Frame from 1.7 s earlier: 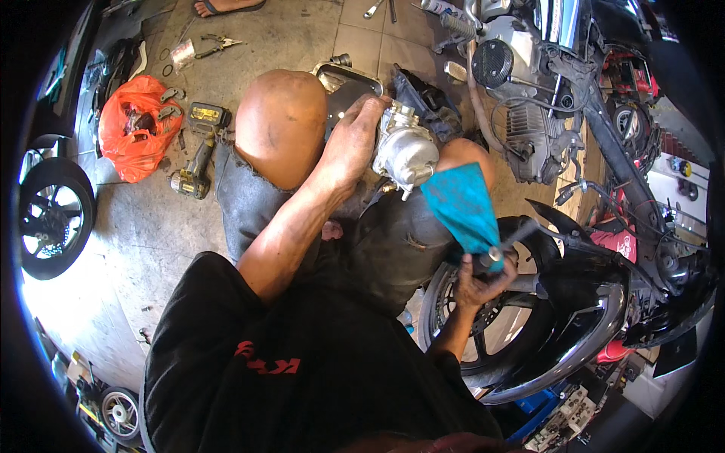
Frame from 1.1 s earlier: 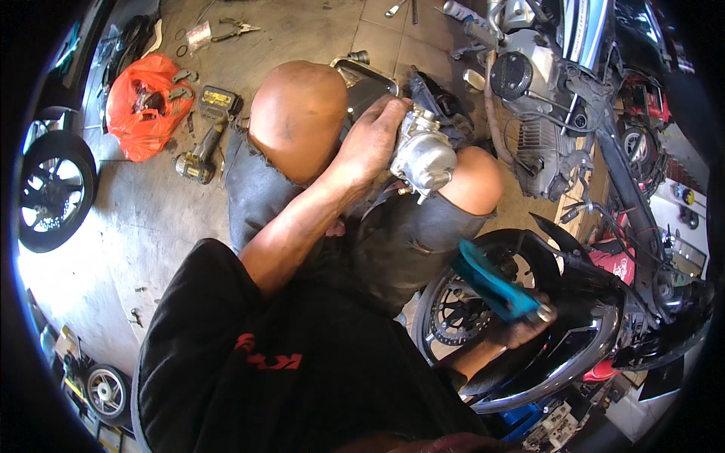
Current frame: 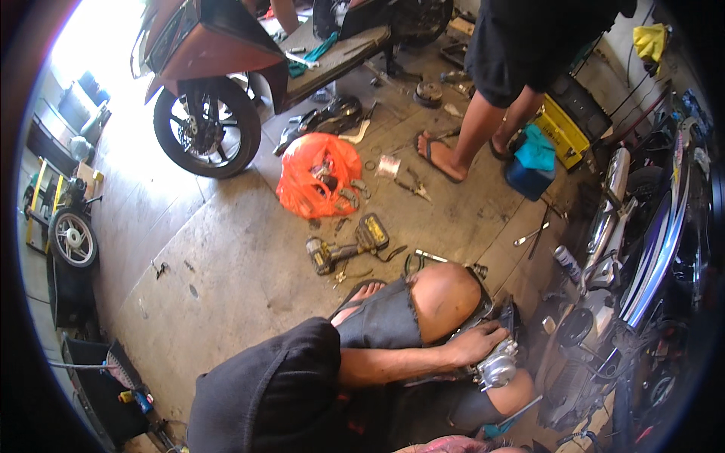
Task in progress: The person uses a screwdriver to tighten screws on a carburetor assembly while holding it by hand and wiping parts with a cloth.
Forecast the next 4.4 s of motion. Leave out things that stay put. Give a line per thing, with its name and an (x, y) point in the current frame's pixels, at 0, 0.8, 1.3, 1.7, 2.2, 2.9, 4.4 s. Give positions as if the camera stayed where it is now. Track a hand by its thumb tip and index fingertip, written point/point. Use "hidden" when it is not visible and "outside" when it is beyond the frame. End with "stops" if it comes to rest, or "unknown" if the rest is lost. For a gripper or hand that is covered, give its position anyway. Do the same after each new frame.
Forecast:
silver carburetor: (497, 365) (491, 358) (488, 356) (489, 361) (494, 359) (484, 375) (477, 373)
teal cloth: (492, 430) hidden hidden (498, 424) (485, 438) outside outside
black-handled screwdriver: (515, 416) (523, 402) (518, 400) (511, 409) (506, 415) (447, 441) (439, 432)
left hand: (506, 329)/(503, 333) (501, 329)/(501, 330) (500, 326)/(500, 333) (500, 330)/(501, 338) (500, 324)/(504, 332) (502, 346)/(495, 340) (489, 334)/(493, 346)
right hand: (476, 431)/(490, 423) (524, 359)/(539, 353) (528, 357)/(543, 354) (504, 384)/(520, 383) (475, 435)/(486, 435) outside outside/(440, 448)

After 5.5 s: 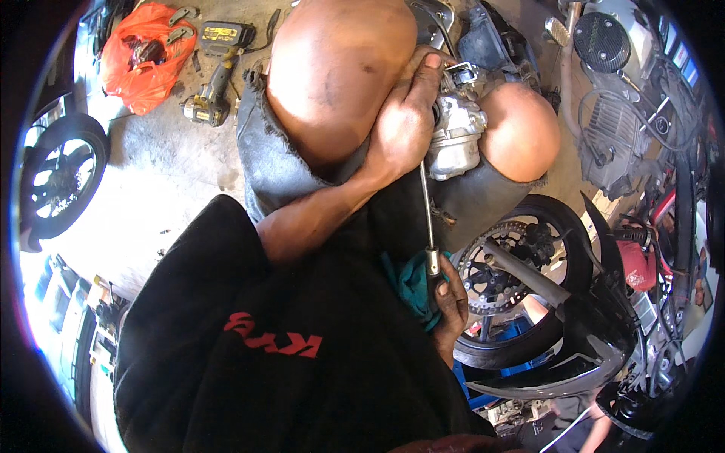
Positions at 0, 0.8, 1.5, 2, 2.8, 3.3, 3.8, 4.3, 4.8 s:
silver carburetor: (457, 130) (449, 119) (448, 146) (450, 156) (450, 144) (449, 140) (446, 134) (448, 130) (487, 140)
teal cloth: (410, 283) (418, 264) (409, 273) (402, 274) (405, 266) (400, 261) (402, 265) (415, 266) (416, 259)
black-handled screwdriver: (431, 240) (433, 243) (430, 255) (437, 262) (434, 252) (430, 252) (426, 249) (447, 272) (456, 265)
left hand: (435, 60)/(448, 74) (422, 52)/(442, 68) (442, 71)/(446, 91) (434, 80)/(456, 102) (428, 72)/(438, 82) (429, 60)/(439, 73) (423, 63)/(437, 81) (426, 59)/(453, 77) (449, 82)/(503, 94)
right hand: (442, 283)/(438, 256) (426, 284)/(452, 264) (435, 306)/(439, 271) (448, 315)/(447, 276) (434, 298)/(450, 272) (427, 296)/(442, 273) (418, 295)/(437, 281) (430, 299)/(456, 288) (421, 277)/(451, 272)

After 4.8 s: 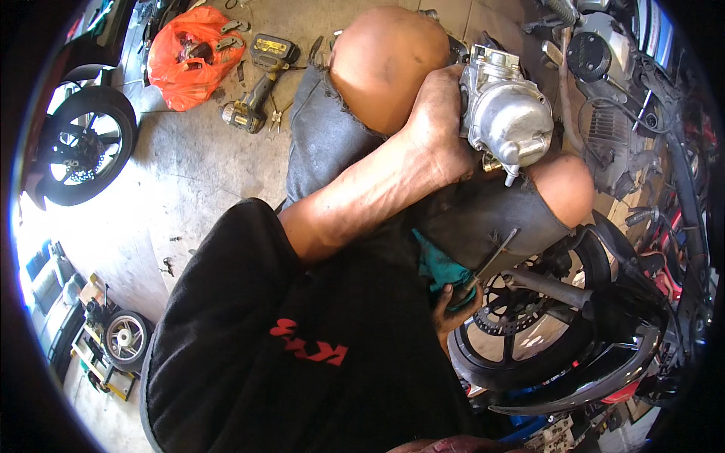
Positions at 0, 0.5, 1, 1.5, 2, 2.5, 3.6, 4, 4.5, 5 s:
silver carburetor: (505, 111) (513, 101) (566, 84) (535, 33) (439, 1) (378, 32) (239, 79) (449, 44) (530, 56) (514, 84)
teal cloth: (441, 268) (439, 264) (446, 254) (475, 277) hidden hidden hidden hidden hidden hidden
black T-handle socket wrench: hidden hidden outside outside outside outside outside outside (587, 252) (554, 235)
left hand: (473, 70)/(512, 72) (475, 63)/(515, 62) (514, 21)/(556, 43) outside outside outside outside outside (476, 6)/(504, 15) (483, 29)/(495, 36)
right hand: (447, 286)/(476, 281) (447, 282)/(475, 276) (454, 274)/(485, 271) (495, 260)/(509, 259) (491, 269)/(497, 266) (525, 70)/(525, 65) outside (564, 37)/(542, 26) (531, 280)/(545, 251) (520, 285)/(507, 262)

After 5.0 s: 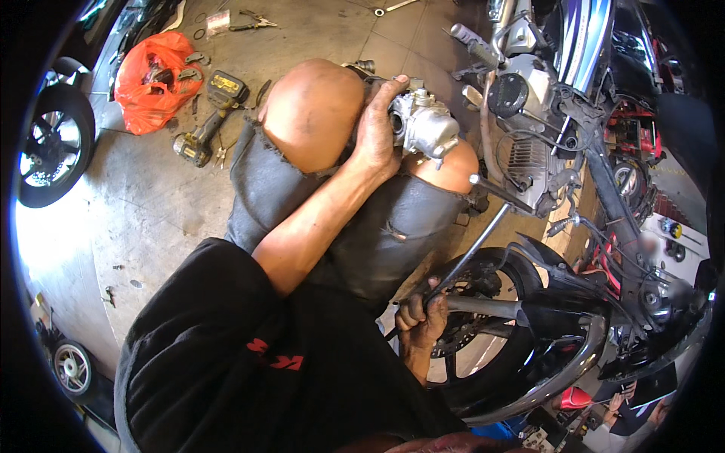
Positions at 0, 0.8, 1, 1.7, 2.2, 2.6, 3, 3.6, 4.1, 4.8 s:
silver carburetor: (425, 123) (416, 118) (417, 116) (415, 111) (413, 116) (408, 115) (411, 115) (406, 112) stops
black T-handle socket wrench: (472, 251) (448, 245) (470, 271) (473, 282) (456, 265) (432, 248) (471, 266) (479, 242) (469, 239) (440, 249)
left hand: (401, 79)/(412, 84) (387, 74)/(411, 85) (385, 73)/(406, 79) (374, 74)/(404, 82) (374, 75)/(404, 85) (370, 76)/(399, 84) (379, 75)/(402, 83) (372, 71)/(399, 82) stops
right hand: (445, 299)/(429, 279) (422, 293)/(436, 275) (424, 297)/(438, 279) (424, 295)/(441, 279) (422, 291)/(439, 273) (419, 289)/(435, 274) (431, 293)/(444, 274) (446, 285)/(457, 267) (436, 287)/(450, 268) (430, 285)/(440, 267)

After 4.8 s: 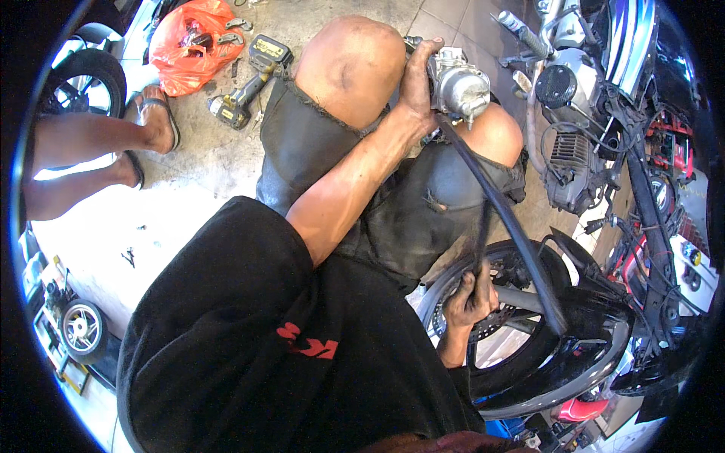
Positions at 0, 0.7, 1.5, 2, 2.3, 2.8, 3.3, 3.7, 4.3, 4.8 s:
silver carburetor: (459, 86) (464, 82) (468, 72) (466, 73) (462, 75) (463, 75) (456, 78) (454, 76) (463, 75) (462, 71)
black T-handle socket wrench: (483, 229) (479, 223) (469, 197) (466, 204) (449, 212) (450, 211) (444, 209) (437, 206) (449, 197) (468, 179)
left hand: (433, 38)/(457, 54) (463, 36)/(475, 53) (481, 34)/(483, 52) (476, 37)/(479, 53) (477, 34)/(482, 53) (473, 34)/(477, 53) (467, 34)/(473, 51) (463, 36)/(470, 51) (469, 34)/(478, 54) (449, 36)/(463, 43)
right hand: (469, 265)/(482, 247) (471, 260)/(484, 243) (458, 239)/(473, 224) (455, 236)/(470, 220) (450, 232)/(465, 218) (447, 231)/(465, 217) (445, 229)/(460, 214) (436, 229)/(452, 216) (437, 230)/(450, 217) (447, 225)/(463, 210)

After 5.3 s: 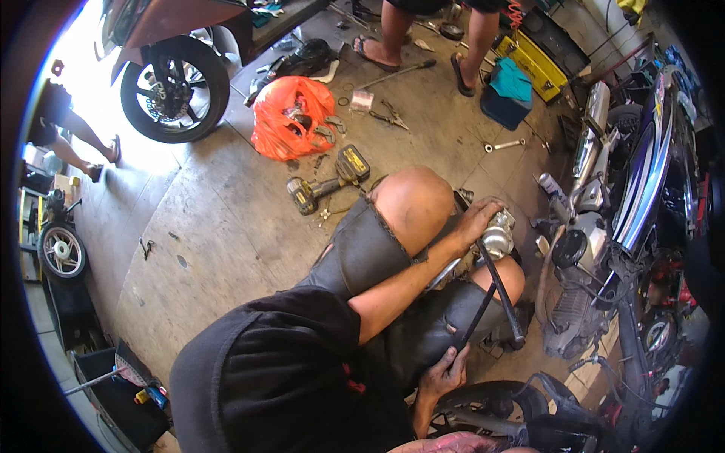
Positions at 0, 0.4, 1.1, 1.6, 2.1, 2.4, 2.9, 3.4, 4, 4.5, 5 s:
black T-handle socket wrench: (477, 318) (481, 323) (467, 322) (470, 337) (477, 349) (472, 341) (473, 329) (453, 326) (442, 330) (442, 328) (449, 320)
left hand: (498, 203)/(507, 211) (497, 205)/(498, 218) (488, 206)/(485, 225) (491, 207)/(498, 226) (488, 206)/(493, 225) (486, 205)/(486, 225) (491, 208)/(504, 224) (496, 205)/(508, 224) stops

